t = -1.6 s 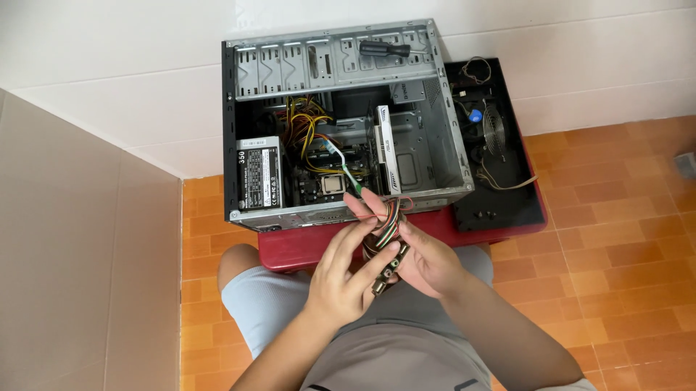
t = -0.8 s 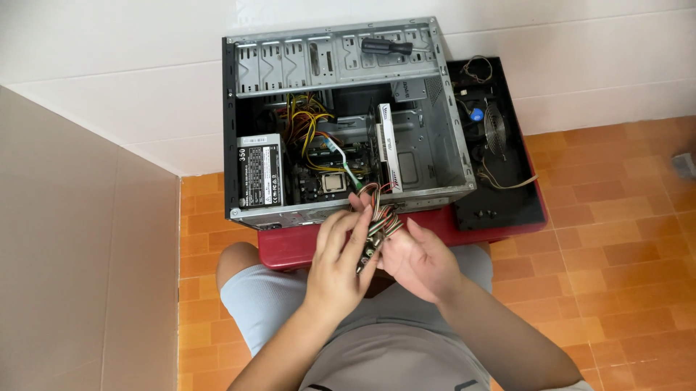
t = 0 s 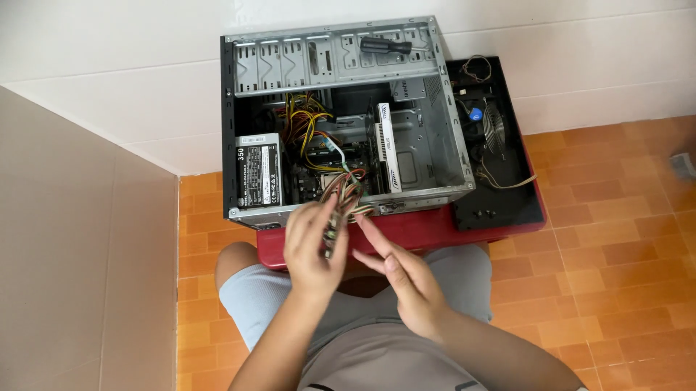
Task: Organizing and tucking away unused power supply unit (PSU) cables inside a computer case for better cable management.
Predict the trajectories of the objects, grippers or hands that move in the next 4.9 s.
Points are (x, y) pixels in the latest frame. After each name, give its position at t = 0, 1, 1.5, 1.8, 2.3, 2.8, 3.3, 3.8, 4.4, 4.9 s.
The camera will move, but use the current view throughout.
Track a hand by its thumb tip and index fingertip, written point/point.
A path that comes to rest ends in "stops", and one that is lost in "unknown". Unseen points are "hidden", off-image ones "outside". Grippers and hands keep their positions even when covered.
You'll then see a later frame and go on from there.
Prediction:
multicolored cable bundle with small port board: (341, 209) (364, 228) (374, 143) (372, 85) (378, 71) (374, 79) (377, 81) (369, 85) (368, 89) (363, 92)
left hand: (344, 221)/(337, 199) (367, 228)/(364, 215) (373, 150)/(368, 127) (365, 91)/(368, 66) (373, 94)/(372, 74) (377, 124)/(360, 84) (366, 117)/(365, 75) (369, 125)/(361, 71) (372, 129)/(361, 78) (373, 131)/(357, 83)
right hand: (386, 256)/(364, 225) (385, 228)/(372, 216) (393, 141)/(383, 137) (390, 68)/(376, 77) (388, 59)/(379, 66) (371, 77)/(373, 70) (378, 75)/(378, 66) (370, 81)/(369, 71) (365, 89)/(373, 70) (360, 105)/(369, 75)

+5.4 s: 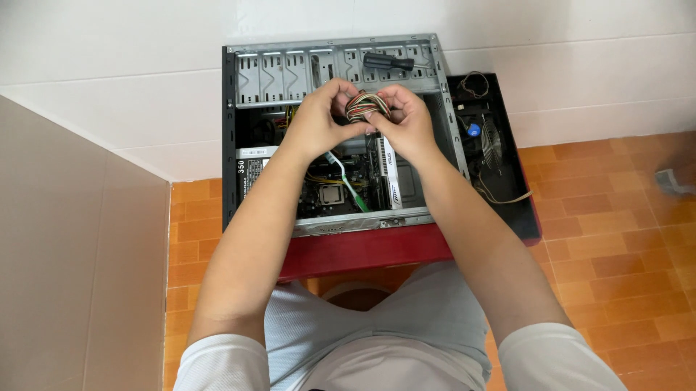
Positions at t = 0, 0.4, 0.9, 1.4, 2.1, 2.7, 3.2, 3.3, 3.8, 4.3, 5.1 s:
multicolored cable bundle with small port board: (367, 109) (368, 109) (363, 109) (371, 109) (388, 106) (388, 105) (369, 93) (370, 95) (376, 100) (502, 46) (478, 90)
left hand: (373, 135)/(358, 99) (373, 132)/(361, 95) (366, 125)/(355, 96) (362, 124)/(357, 97) (377, 123)/(374, 95) (377, 126)/(366, 72) (358, 95)/(358, 77) (360, 97)/(359, 76) (363, 101)/(349, 55) (357, 93)/(334, 55) (351, 91)/(338, 63)
right hand: (367, 114)/(375, 98) (376, 111)/(381, 97) (368, 115)/(369, 100) (377, 109)/(380, 96) (397, 99)/(398, 95) (395, 109)/(394, 91) (386, 95)/(384, 68) (382, 96)/(381, 71) (381, 97)/(379, 77) (515, 44)/(517, 32) (487, 79)/(495, 79)

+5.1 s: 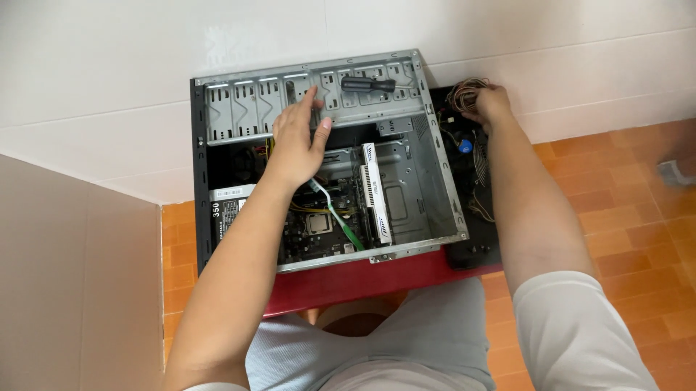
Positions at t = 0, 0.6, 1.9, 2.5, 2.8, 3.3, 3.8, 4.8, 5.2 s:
left hand: (328, 119)/(314, 90) (338, 123)/(321, 95) (340, 125)/(329, 101) (345, 128)/(333, 106) (345, 129)/(333, 105) (347, 138)/(331, 104) (349, 137)/(334, 104) (344, 134)/(335, 105) (335, 130)/(337, 106)
right hand: (476, 87)/(485, 85) (476, 88)/(485, 84) (468, 107)/(482, 89) (473, 102)/(479, 97) (465, 106)/(479, 93) (464, 109)/(483, 86) (454, 92)/(466, 89) (459, 59)/(455, 64) (379, 86)/(381, 67)

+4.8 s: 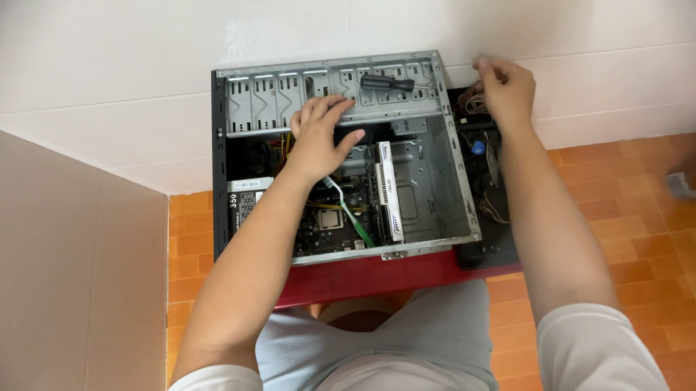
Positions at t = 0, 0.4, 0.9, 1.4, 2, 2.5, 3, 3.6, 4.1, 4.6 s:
green and white toothbrush: (346, 210) (346, 210) (346, 210) (354, 223) (352, 190) (273, 76) (276, 78) (274, 79) stops
black-handled screwdriver: (390, 84) (390, 84) (390, 88) (393, 86) (410, 64) (423, 62) (400, 79) (386, 94) stops
left hand: (362, 133)/(353, 103) (352, 128)/(355, 104) (378, 161)/(361, 160) (348, 227)/(356, 212) (350, 188)/(350, 188) (269, 73)/(278, 69) (272, 80)/(275, 76) (280, 89)/(276, 89) (363, 114)/(361, 109) (371, 123)/(371, 113)
right hand: (479, 63)/(473, 68) (399, 86)/(402, 67) (392, 97)/(396, 78) (405, 92)/(398, 82) (435, 71)/(419, 74) (431, 67)/(426, 78) (402, 80)/(408, 78) (391, 97)/(392, 89) (370, 111)/(372, 108) (368, 124)/(375, 118)

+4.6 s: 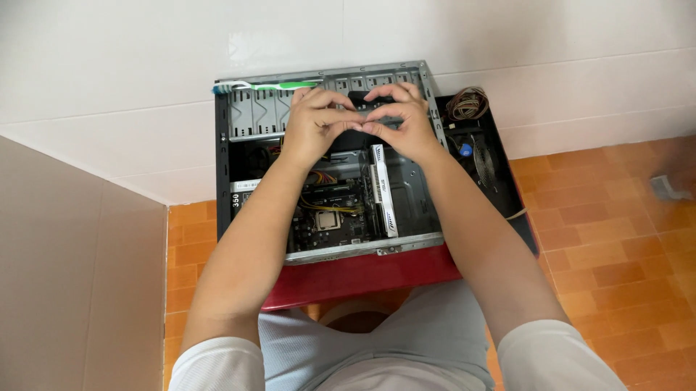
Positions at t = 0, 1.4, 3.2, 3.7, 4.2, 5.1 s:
left hand: (362, 124)/(363, 114) (346, 118)/(346, 97) (342, 113)/(345, 96) stops
right hand: (361, 125)/(367, 120) (478, 251)/(473, 242) unknown

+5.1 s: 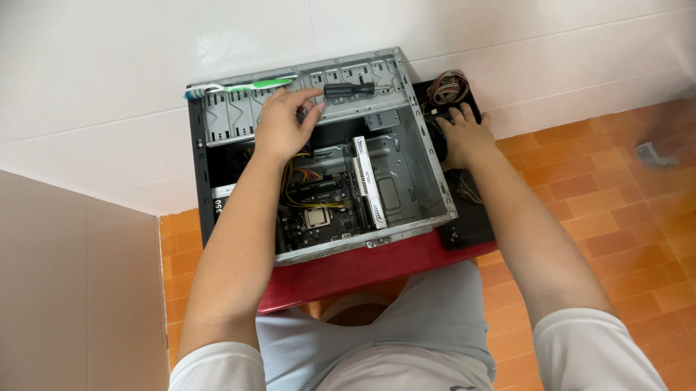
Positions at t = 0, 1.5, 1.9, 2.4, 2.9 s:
black cooling fan with blue cap: (448, 139) (468, 78) (483, 168) (487, 210) (488, 208)
right hand: (444, 168)/(438, 122) (451, 98)/(478, 74) (472, 194)/(486, 151) (495, 235)/(487, 189) (494, 210)/(483, 172)

